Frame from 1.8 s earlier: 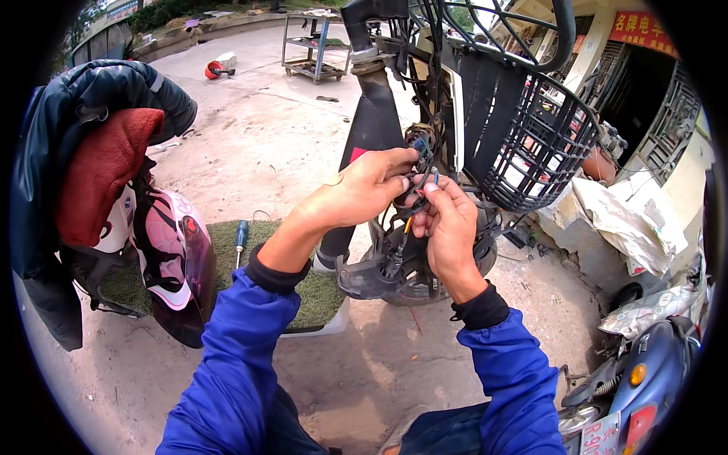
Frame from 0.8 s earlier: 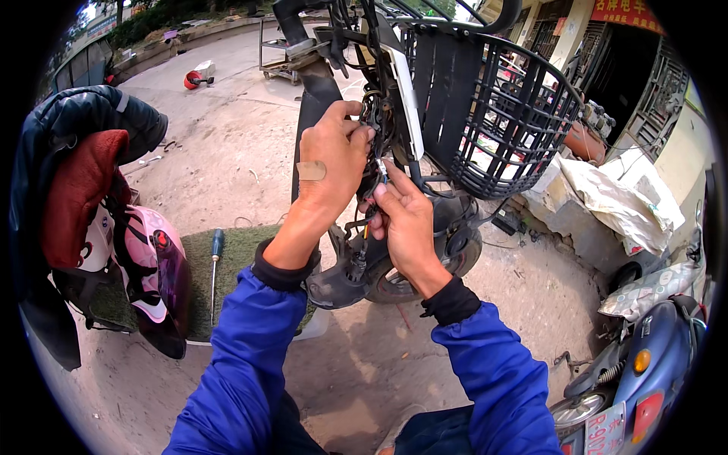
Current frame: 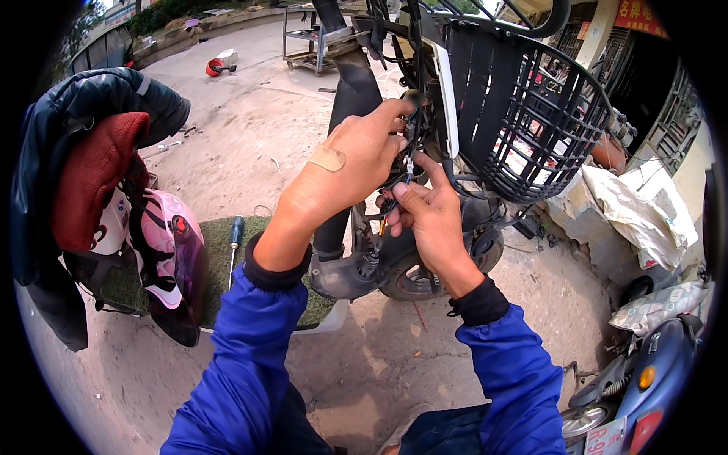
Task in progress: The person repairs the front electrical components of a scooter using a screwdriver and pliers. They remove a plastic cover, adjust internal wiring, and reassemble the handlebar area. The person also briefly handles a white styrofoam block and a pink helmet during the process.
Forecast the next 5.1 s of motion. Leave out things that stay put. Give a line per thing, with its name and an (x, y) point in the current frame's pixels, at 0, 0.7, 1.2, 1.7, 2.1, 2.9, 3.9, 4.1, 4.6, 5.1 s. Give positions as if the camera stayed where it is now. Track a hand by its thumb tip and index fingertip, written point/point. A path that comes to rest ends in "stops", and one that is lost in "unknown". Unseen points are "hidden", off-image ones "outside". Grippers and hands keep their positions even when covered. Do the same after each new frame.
dark gray plastic cover with ignition keys and turn signal: (355, 271) (355, 249) (367, 242) (380, 239) (355, 167) (350, 97) (336, 79) (333, 78) (348, 82) (339, 87)
bundle of electrical wires with connectors: (405, 162) (403, 139) (409, 135) (412, 128) (417, 126) (397, 107) (406, 106) (405, 107) (412, 114) (405, 118)
left hand: (388, 141)/(399, 115) (342, 223)/(367, 194) (304, 193)/(342, 200) (369, 241)/(383, 220) (336, 175)/(359, 143) (298, 105)/(315, 85) (295, 101)/(309, 84) (291, 104)/(310, 86) (313, 106)/(320, 81) (315, 110)/(318, 93)
right hand: (398, 183)/(410, 157) (431, 142)/(426, 134) (440, 142)/(435, 133) (442, 142)/(439, 129) (461, 134)/(457, 119) (402, 136)/(411, 126) (406, 134)/(428, 108) (409, 138)/(423, 119) (427, 120)/(451, 93) (398, 148)/(459, 74)

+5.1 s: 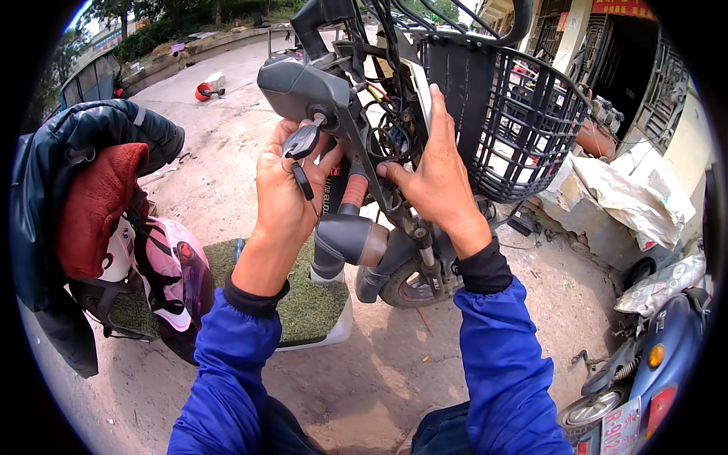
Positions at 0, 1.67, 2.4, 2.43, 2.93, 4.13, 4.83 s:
dark gray plastic cover with ignition keys and turn signal: (328, 114) (335, 117) (342, 110) (343, 109) (340, 109) (332, 112) (342, 111)
bundle of electrical wires with connectors: (391, 134) (398, 113) (423, 104) (424, 104) (412, 110) (395, 120) (394, 125)
left hand: (307, 136)/(308, 119) (308, 133)/(316, 120) (316, 130)/(324, 112) (316, 130)/(324, 113) (315, 130)/(321, 113) (308, 136)/(315, 118) (323, 137)/(327, 112)
right hand: (387, 163)/(439, 88) (414, 138)/(450, 75) (421, 147)/(438, 130) (422, 145)/(438, 131) (396, 169)/(427, 112) (405, 148)/(444, 81) (435, 151)/(456, 101)

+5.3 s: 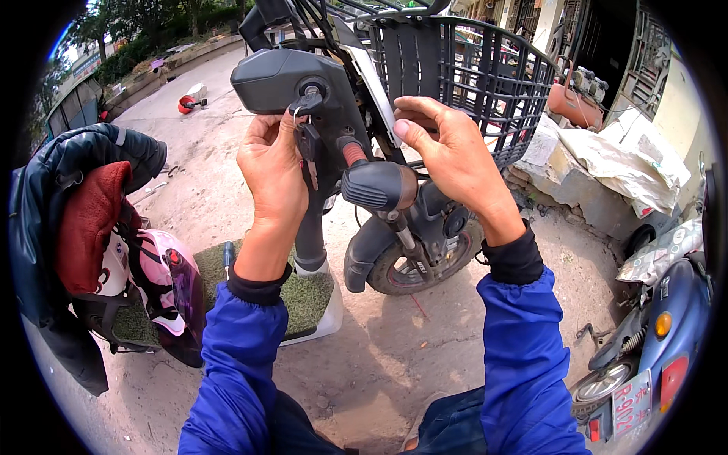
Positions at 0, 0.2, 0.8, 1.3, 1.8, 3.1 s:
dark gray plastic cover with ignition keys and turn signal: (316, 105) (325, 98) (331, 88) (338, 86) (325, 90) (320, 100)
left hand: (289, 107)/(292, 111) (304, 102)/(302, 109) (324, 89)/(320, 95) (336, 106)/(322, 101) (318, 117)/(273, 51) (294, 129)/(277, 62)
right hand: (398, 126)/(398, 106) (427, 98)/(403, 108) (411, 129)/(408, 85) (416, 142)/(403, 102) (400, 150)/(387, 110) (374, 188)/(382, 113)

